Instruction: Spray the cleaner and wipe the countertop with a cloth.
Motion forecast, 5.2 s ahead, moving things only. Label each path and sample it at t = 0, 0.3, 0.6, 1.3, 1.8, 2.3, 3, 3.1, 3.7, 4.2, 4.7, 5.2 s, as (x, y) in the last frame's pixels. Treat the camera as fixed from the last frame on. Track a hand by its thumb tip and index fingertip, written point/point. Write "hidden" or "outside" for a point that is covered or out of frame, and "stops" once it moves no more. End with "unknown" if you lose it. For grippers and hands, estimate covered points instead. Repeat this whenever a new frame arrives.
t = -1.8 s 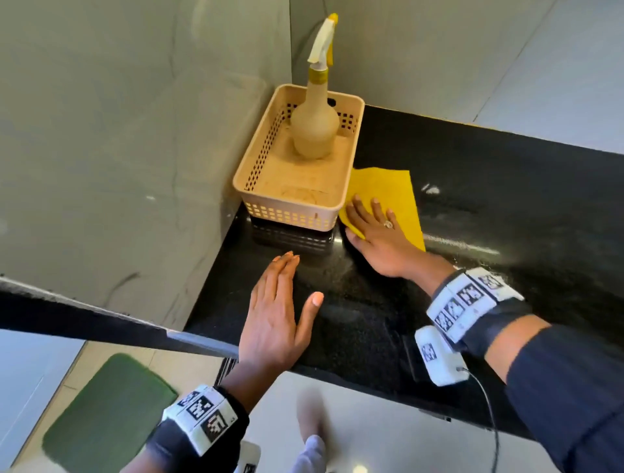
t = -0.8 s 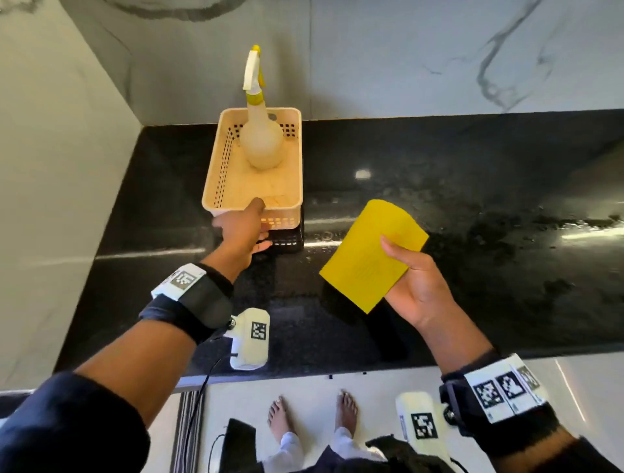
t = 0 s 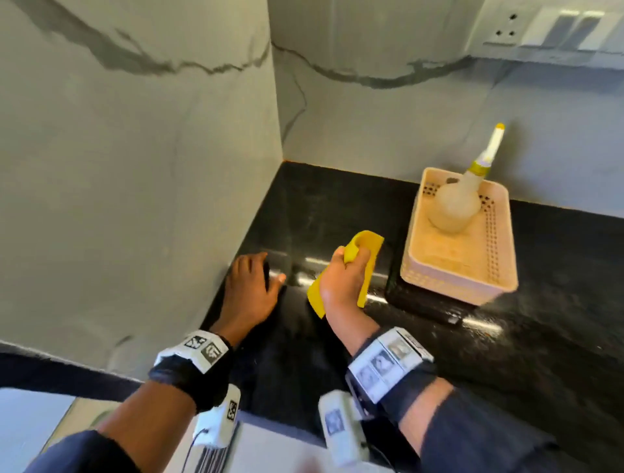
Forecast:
yellow cleaning cloth: (355, 265) (346, 247) (340, 194) (345, 184) (320, 191) (292, 191) (251, 291) (228, 354) (262, 380) (303, 428) (282, 422) outside
left hand: (282, 274)/(264, 263) (286, 260)/(269, 240) (289, 253)/(259, 228) (292, 259)/(266, 230) (292, 260)/(265, 231) (292, 257)/(259, 230) (215, 396)/(180, 379) (206, 402)/(176, 383) (213, 440)/(204, 397) outside/(167, 446) (175, 472)/(198, 460) (401, 435)/(402, 424)
right hand: (341, 251)/(344, 250) (313, 232)/(336, 228) (306, 183)/(325, 177) (312, 186)/(316, 174) (307, 215)/(318, 190) (282, 211)/(266, 193) (223, 330)/(216, 295) (223, 392)/(195, 359) (261, 406)/(244, 370) (308, 462)/(270, 431) (273, 468)/(265, 443) outside

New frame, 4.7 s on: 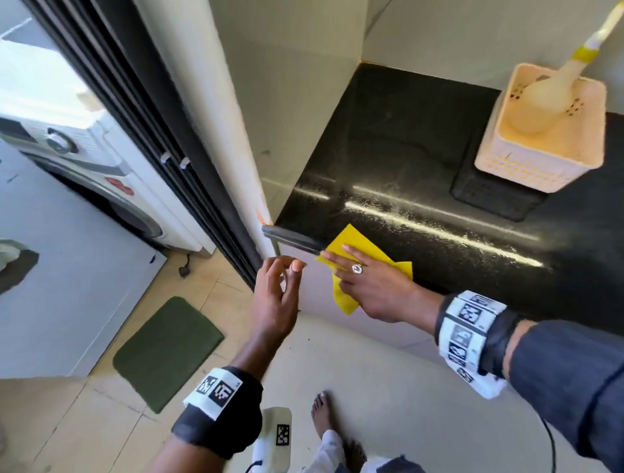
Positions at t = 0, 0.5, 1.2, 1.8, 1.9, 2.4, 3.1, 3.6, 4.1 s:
yellow cleaning cloth: (359, 263) (592, 330) (619, 198) (519, 158) (479, 155) (423, 162) (520, 155) outside (529, 122)
peach plastic basket: (543, 129) (543, 129) (557, 122) (452, 132) (411, 134) (358, 141) (349, 140) stops
spray bottle with yellow and white nozzle: (554, 93) (554, 93) (556, 85) (464, 93) (423, 91) (370, 95) (367, 101) stops
left hand: (292, 262)/(301, 267) (479, 247)/(479, 242) (550, 134)/(524, 153) (437, 142)/(430, 143) (392, 149)/(389, 154) (340, 166)/(350, 175) (483, 165)/(465, 174) (510, 159)/(464, 123) (503, 163)/(461, 122)
right hand: (352, 290)/(342, 280) (607, 336)/(592, 316) outside/(623, 180) (540, 129)/(516, 130) (490, 127)/(468, 128) (431, 126)/(414, 142) (562, 128)/(540, 135) outside (517, 136)/(505, 125)

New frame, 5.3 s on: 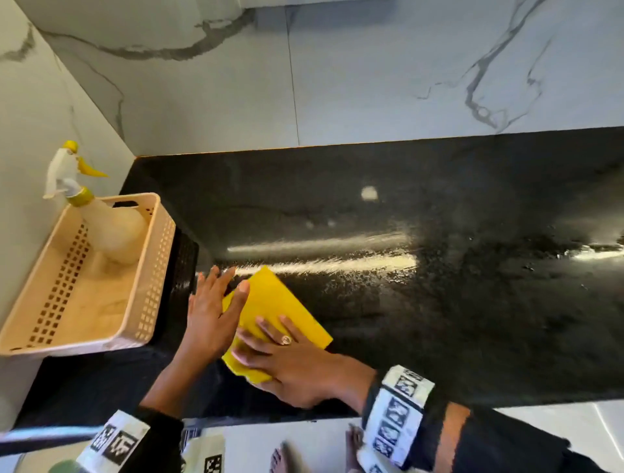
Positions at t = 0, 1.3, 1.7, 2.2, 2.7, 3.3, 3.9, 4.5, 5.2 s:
yellow cleaning cloth: (270, 320) (164, 399) (336, 401) (356, 343) (524, 276) (503, 188) (467, 160) (478, 149) (540, 178)
left hand: (245, 285)/(234, 268) outside/(85, 434) (225, 444)/(227, 401) (348, 280)/(347, 250) (365, 248)/(368, 220) (389, 222)/(362, 172) (393, 220)/(359, 167) (412, 213)/(390, 157) (441, 217)/(417, 162)
right hand: (254, 377)/(233, 346) (175, 451)/(132, 430) (339, 467)/(312, 419) (328, 392)/(327, 351) (470, 285)/(486, 258) (462, 199)/(476, 184) (431, 167)/(444, 157) (452, 169)/(447, 156) (513, 189)/(523, 172)

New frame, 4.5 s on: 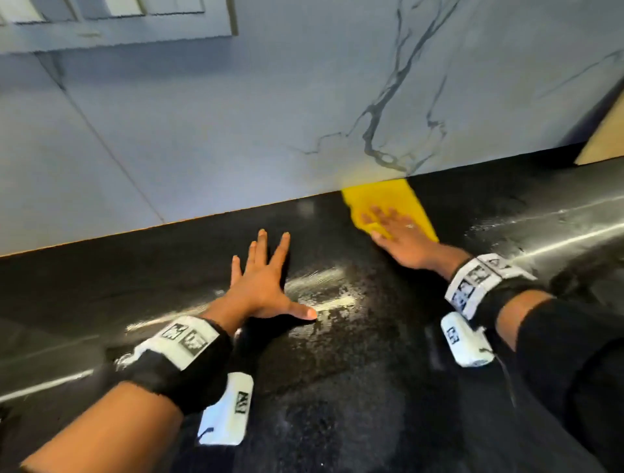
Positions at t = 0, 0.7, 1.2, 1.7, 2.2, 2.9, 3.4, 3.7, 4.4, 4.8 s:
yellow cleaning cloth: (388, 209) (460, 240) (418, 343) (429, 433) outside outside outside outside outside outside
left hand: (316, 323)/(282, 235) (354, 320)/(319, 233) (349, 375)/(337, 293) outside/(339, 355) outside/(384, 410) outside outside outside outside outside
right hand: (362, 236)/(356, 216) (433, 255)/(440, 230) (413, 398)/(389, 348) outside/(416, 450) outside outside outside outside outside outside

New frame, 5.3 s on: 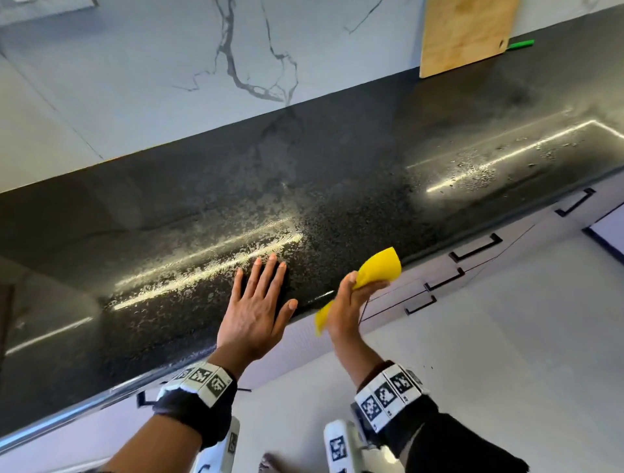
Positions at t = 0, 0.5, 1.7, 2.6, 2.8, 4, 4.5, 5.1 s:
yellow cleaning cloth: (369, 278) (358, 264) (333, 105) (353, 125) (358, 134) (288, 175) (352, 179) (327, 233)
left hand: (293, 299)/(279, 264) (293, 299)/(282, 263) (296, 163)/(265, 130) (298, 157)/(263, 129) (294, 155)/(260, 134) (279, 132)/(269, 138) (334, 175)/(319, 162) (341, 192)/(320, 160)
right hand: (359, 265)/(385, 278) (339, 272)/(349, 250) (313, 108)/(323, 97) (351, 139)/(349, 129) (346, 146)/(345, 134) (295, 193)/(280, 180) (351, 195)/(342, 177) (337, 254)/(316, 235)

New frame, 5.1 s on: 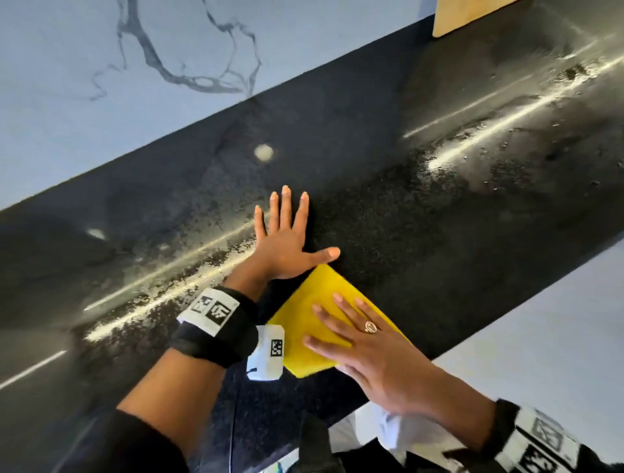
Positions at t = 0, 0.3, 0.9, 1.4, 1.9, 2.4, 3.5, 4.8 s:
yellow cleaning cloth: (324, 320) (465, 246) (544, 214) (487, 131) (391, 84) (330, 76) (595, 72) outside
left hand: (338, 248)/(305, 194) (339, 249)/(313, 208) (422, 252)/(398, 208) (386, 146)/(343, 106) (385, 142)/(332, 95) (386, 141)/(322, 98) (490, 145)/(451, 79) (526, 225)/(504, 170)
right hand: (339, 352)/(308, 326) (462, 281)/(449, 248) (526, 227)/(524, 196) (474, 155)/(464, 130) (388, 99)/(375, 78) (339, 96)/(317, 84) (567, 92)/(573, 67) outside

